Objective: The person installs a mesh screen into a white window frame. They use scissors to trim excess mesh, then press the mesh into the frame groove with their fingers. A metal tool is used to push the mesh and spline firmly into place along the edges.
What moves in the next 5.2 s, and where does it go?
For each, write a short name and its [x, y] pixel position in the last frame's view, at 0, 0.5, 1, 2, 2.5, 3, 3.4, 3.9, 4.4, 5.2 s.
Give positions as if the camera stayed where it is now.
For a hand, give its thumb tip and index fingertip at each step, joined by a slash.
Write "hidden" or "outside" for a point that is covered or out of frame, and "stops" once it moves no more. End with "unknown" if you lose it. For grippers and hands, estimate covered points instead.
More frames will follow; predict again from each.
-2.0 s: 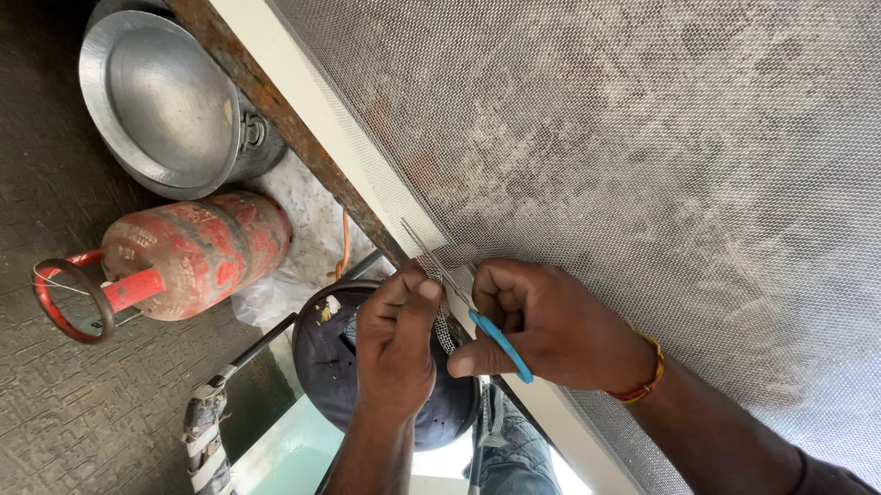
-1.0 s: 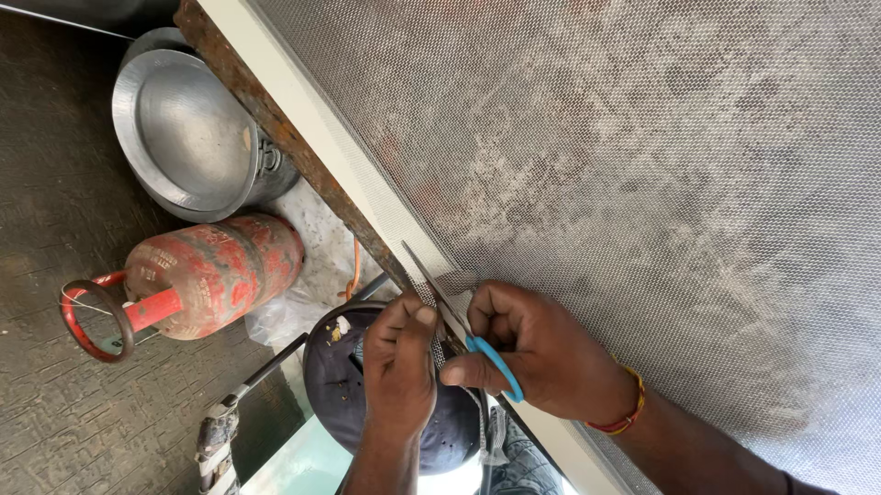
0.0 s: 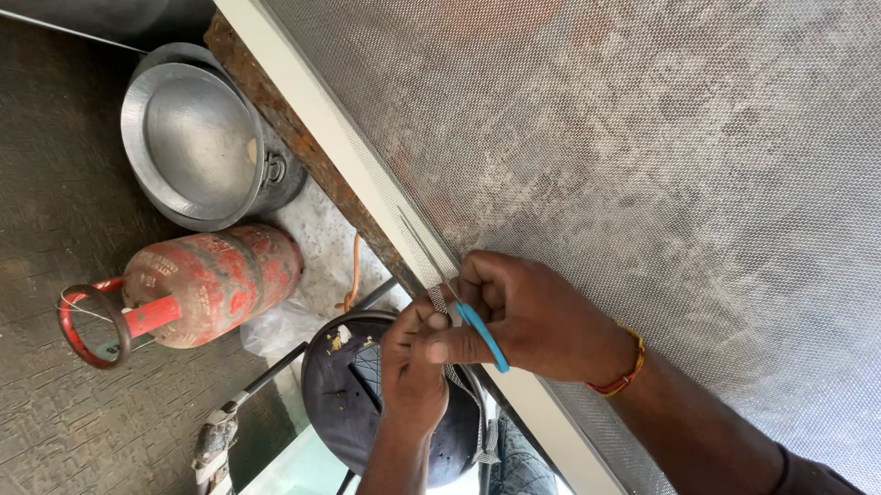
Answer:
blue-handled scissors: [458, 302] [457, 305] [452, 305] [731, 405] outside outside outside [657, 348] [449, 181] [452, 156]
wire mesh sheet: [654, 179] [659, 178] [661, 173] [716, 222] stops
thin strip of mesh: [454, 371] [456, 364] [455, 363] [410, 288] [353, 289] [344, 321] [343, 304] [383, 364] [384, 298] [417, 245]
left hand: [432, 326]/[443, 333] [438, 325]/[451, 345] [440, 329]/[455, 347] [393, 278]/[412, 285] [352, 304]/[360, 296] [342, 342]/[347, 334] [343, 333]/[346, 325] [368, 389]/[375, 393] [361, 304]/[365, 292] [417, 212]/[412, 219]
right hand: [439, 354]/[475, 325] [438, 339]/[469, 320] [431, 335]/[466, 319] [705, 456]/[699, 385] outside outside outside [629, 356]/[622, 323] [416, 199]/[431, 184] [446, 159]/[423, 163]

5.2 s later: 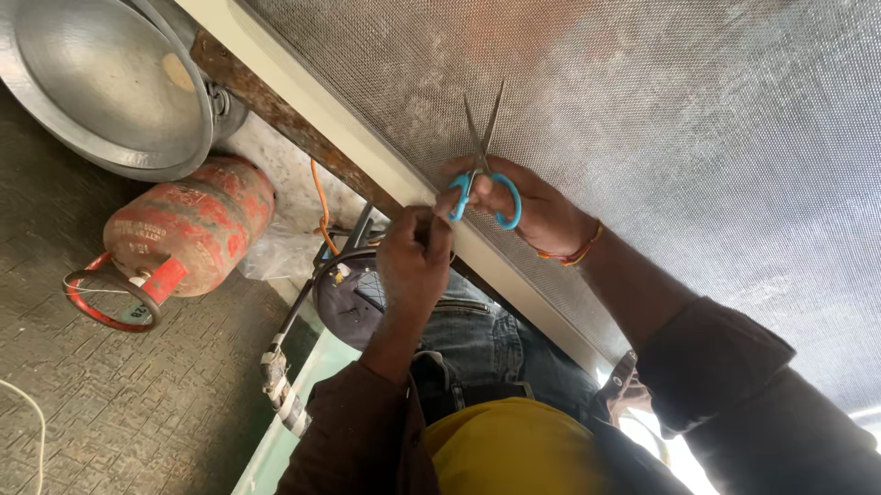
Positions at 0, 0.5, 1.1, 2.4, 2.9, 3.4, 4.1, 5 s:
blue-handled scissors: [480, 168] [517, 254] [522, 257] [515, 264] [513, 266] [517, 267] [481, 217] [489, 231]
wire mesh sheet: [661, 138] [664, 145] [657, 159] [567, 160] [562, 156] [571, 150] [587, 120] [598, 115]
thin strip of mesh: [452, 247] [454, 252] hidden [480, 242] [480, 243] [477, 249] [456, 239] [458, 241]
left hand: [442, 216]/[436, 221] [448, 213]/[438, 216] [456, 215]/[449, 221] [467, 232]/[474, 227] [468, 231]/[470, 224] [464, 236]/[467, 244] [451, 235]/[452, 243] [455, 253]/[463, 255]
right hand: [483, 183]/[444, 174] [510, 281]/[520, 255] [519, 280]/[519, 262] [512, 291]/[511, 262] [516, 291]/[517, 266] [521, 297]/[527, 272] [490, 243]/[491, 228] [492, 257]/[505, 245]

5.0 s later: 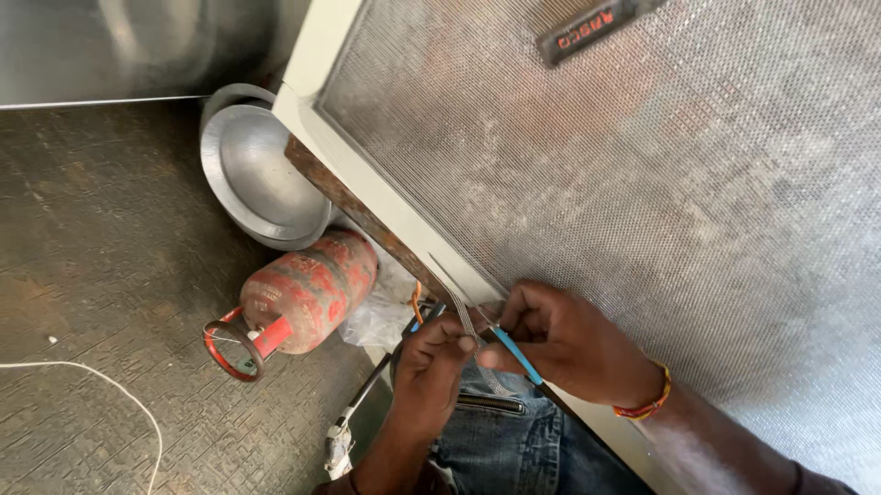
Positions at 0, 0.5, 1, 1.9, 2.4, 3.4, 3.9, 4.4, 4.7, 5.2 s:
blue-handled scissors: [493, 329] [506, 348] [505, 309] [517, 342] [509, 308] [477, 282] [477, 280] [478, 278] [477, 279] [464, 267]
wire mesh sheet: [661, 206] [695, 182] [648, 155] [719, 258] [716, 209] [647, 166] [663, 157] [671, 159] [682, 162] [695, 158]
thin strip of mesh: [469, 330] [479, 356] [469, 326] [465, 321] [484, 308] [473, 297] [476, 296] [479, 296] [479, 298] [482, 290]
left hand: [465, 341]/[472, 345] [476, 359]/[495, 349] [462, 330]/[473, 332] [447, 271]/[439, 284] [441, 254]/[452, 257] [439, 249]/[453, 256] [440, 250]/[452, 258] [437, 246]/[452, 253] stops
right hand: [488, 359]/[512, 345] [506, 374]/[522, 356] [499, 332]/[518, 323] [515, 365]/[521, 337] [501, 323]/[520, 306] [468, 297]/[502, 283] [468, 303]/[502, 286] [469, 304]/[499, 285] [470, 305]/[498, 283] [452, 292]/[484, 267]

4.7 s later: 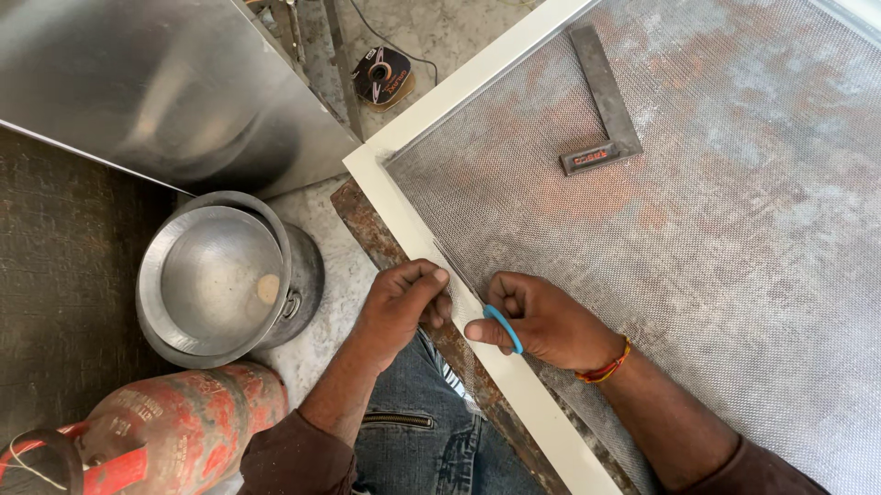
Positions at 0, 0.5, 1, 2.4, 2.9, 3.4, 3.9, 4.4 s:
blue-handled scissors: [486, 307] [476, 289] [475, 278] [475, 284] [482, 286] [481, 288] [476, 272] [470, 264]
wire mesh sheet: [695, 241] [707, 238] [696, 219] [701, 231] [709, 242] [736, 259] [736, 250] [706, 220]
thin strip of mesh: [465, 351] [469, 344] [459, 330] [446, 318] [450, 319] [458, 330] [466, 329] [455, 319]
left hand: [440, 274]/[450, 290] [447, 273]/[455, 291] [443, 271]/[451, 289] [434, 248]/[440, 261] [432, 248]/[438, 263] [425, 252]/[432, 264] [434, 259]/[444, 270] [439, 255]/[449, 267]
right hand: [472, 329]/[502, 323] [460, 306]/[490, 304] [459, 299]/[492, 295] [459, 307]/[486, 299] [464, 309]/[492, 298] [459, 309]/[486, 297] [452, 286]/[482, 282] [451, 278]/[479, 272]

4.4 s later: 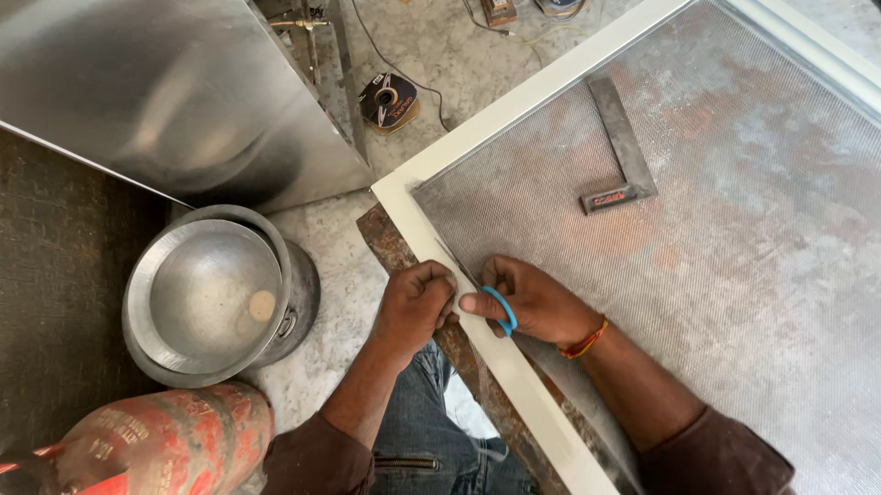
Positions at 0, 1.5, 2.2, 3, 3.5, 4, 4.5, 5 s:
blue-handled scissors: [483, 292] [482, 281] [478, 280] [471, 268] [473, 263] [478, 258] [475, 250] [464, 243]
wire mesh sheet: [709, 268] [744, 270] [763, 258] [717, 258] [718, 246] [733, 229] [744, 237] [744, 239]
thin strip of mesh: [463, 344] [458, 342] [458, 338] [473, 324] [477, 324] [468, 334] [475, 329] [476, 326]
left hand: [451, 280]/[459, 292] [446, 283]/[456, 293] [417, 259]/[428, 262] [437, 247]/[448, 258] [446, 247]/[454, 260] stops
right hand: [465, 304]/[490, 300] [466, 296]/[481, 287] [457, 299]/[481, 283] [450, 277]/[475, 275] [456, 267]/[476, 267] [461, 269]/[481, 265] [457, 261]/[480, 262] [444, 250]/[473, 255]

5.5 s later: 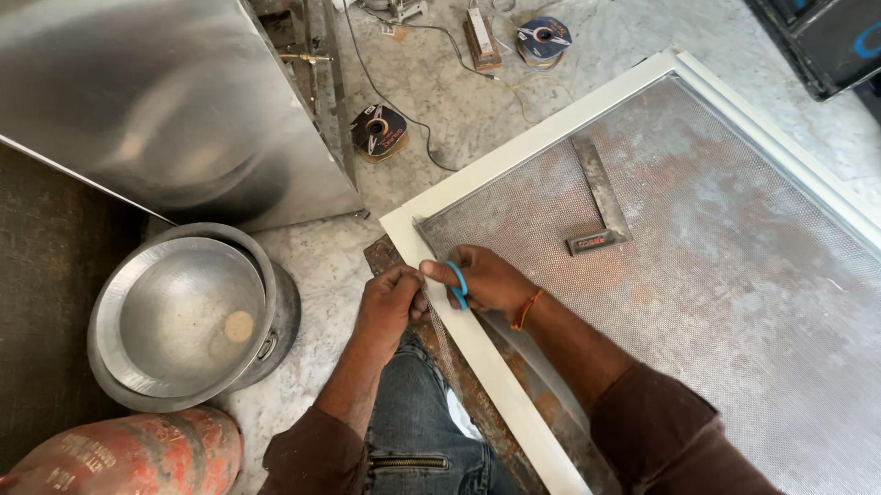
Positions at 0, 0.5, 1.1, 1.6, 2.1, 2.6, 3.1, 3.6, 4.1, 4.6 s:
blue-handled scissors: [449, 271] [432, 260] [424, 246] [421, 245] [455, 220] [636, 261] hidden hidden hidden [435, 438]
wire mesh sheet: [702, 302] [702, 307] [689, 307] [691, 302] [595, 241] stops
thin strip of mesh: [440, 344] [455, 333] [456, 332] [457, 328] [444, 316] [230, 217] [48, 142] [48, 142] hidden hidden
left hand: [416, 276]/[426, 287] [417, 278]/[423, 290] [413, 273]/[421, 285] [413, 273]/[421, 284] [396, 273]/[399, 284] [54, 237]/[40, 224] unknown
right hand: [426, 266]/[450, 282] [408, 254]/[436, 273] [406, 236]/[429, 259] [421, 221]/[440, 258] [448, 206]/[459, 243] [605, 271]/[634, 257] unknown

